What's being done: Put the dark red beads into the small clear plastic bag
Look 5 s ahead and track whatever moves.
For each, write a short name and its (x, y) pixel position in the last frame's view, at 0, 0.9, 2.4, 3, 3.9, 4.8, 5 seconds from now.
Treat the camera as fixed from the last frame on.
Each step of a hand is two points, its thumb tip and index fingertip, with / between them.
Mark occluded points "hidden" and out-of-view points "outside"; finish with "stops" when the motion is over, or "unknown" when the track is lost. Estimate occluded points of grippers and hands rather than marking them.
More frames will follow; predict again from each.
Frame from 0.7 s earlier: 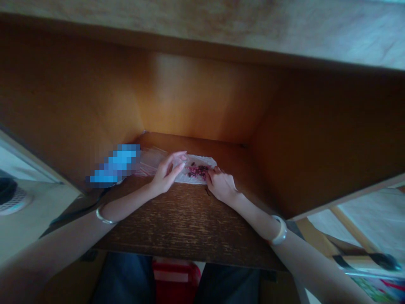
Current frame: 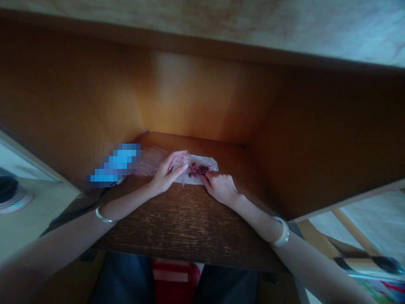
left hand: (187, 165)/(188, 153) (189, 168)/(190, 156) (193, 172)/(193, 158) (194, 173)/(193, 159) (192, 172)/(192, 159) (194, 174)/(194, 161) (191, 168)/(191, 157)
right hand: (203, 176)/(206, 179) (201, 183)/(203, 185) (209, 168)/(206, 166) (204, 167)/(202, 164) (207, 170)/(205, 168) (202, 170)/(197, 163) (202, 174)/(201, 173)

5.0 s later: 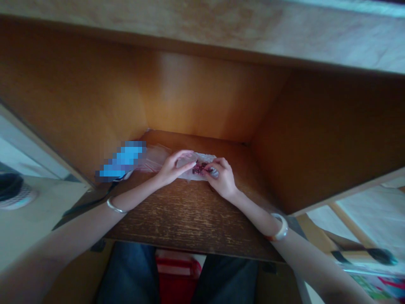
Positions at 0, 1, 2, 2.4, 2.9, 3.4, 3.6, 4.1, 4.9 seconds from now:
small clear plastic bag: (186, 165) (186, 165) (185, 164) (185, 164) (185, 163) (185, 164) (184, 164) (178, 158) (184, 163)
dark red bead: hidden hidden hidden hidden hidden hidden hidden (195, 166) (198, 147)
left hand: (195, 164)/(195, 154) (194, 162)/(193, 154) (194, 162)/(192, 154) (194, 163)/(192, 154) (193, 162)/(191, 154) (194, 163)/(191, 155) (193, 162)/(191, 152) (184, 151)/(183, 148) (192, 161)/(190, 151)
right hand: (205, 171)/(204, 170) (203, 175)/(203, 174) (205, 169)/(205, 169) (206, 162)/(206, 162) (191, 144)/(191, 145) (188, 151)/(189, 157) (192, 147)/(190, 153) (197, 169)/(195, 170) (197, 150)/(197, 147)

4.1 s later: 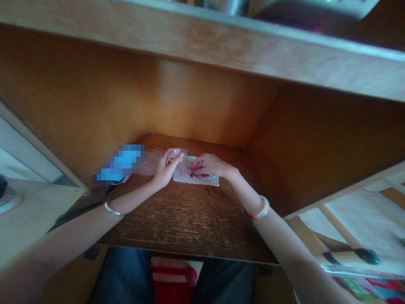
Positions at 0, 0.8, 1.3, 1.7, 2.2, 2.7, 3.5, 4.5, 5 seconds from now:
small clear plastic bag: (177, 161) (183, 167) (183, 166) (185, 171) (189, 172) stops
dark red bead: (194, 170) (197, 151) (190, 159) hidden hidden hidden hidden hidden hidden
left hand: (183, 155)/(183, 152) (191, 165)/(189, 155) (191, 165)/(186, 157) (185, 158)/(185, 160) (187, 159)/(185, 162) (186, 159)/(184, 161) (188, 161)/(188, 162) stops
right hand: (196, 173)/(194, 173) (196, 154)/(196, 151) (190, 168)/(187, 167) (198, 165)/(194, 166) (201, 164)/(197, 162) (201, 164)/(201, 166) (200, 164)/(199, 165) (189, 163)/(190, 166) (190, 163)/(192, 166)

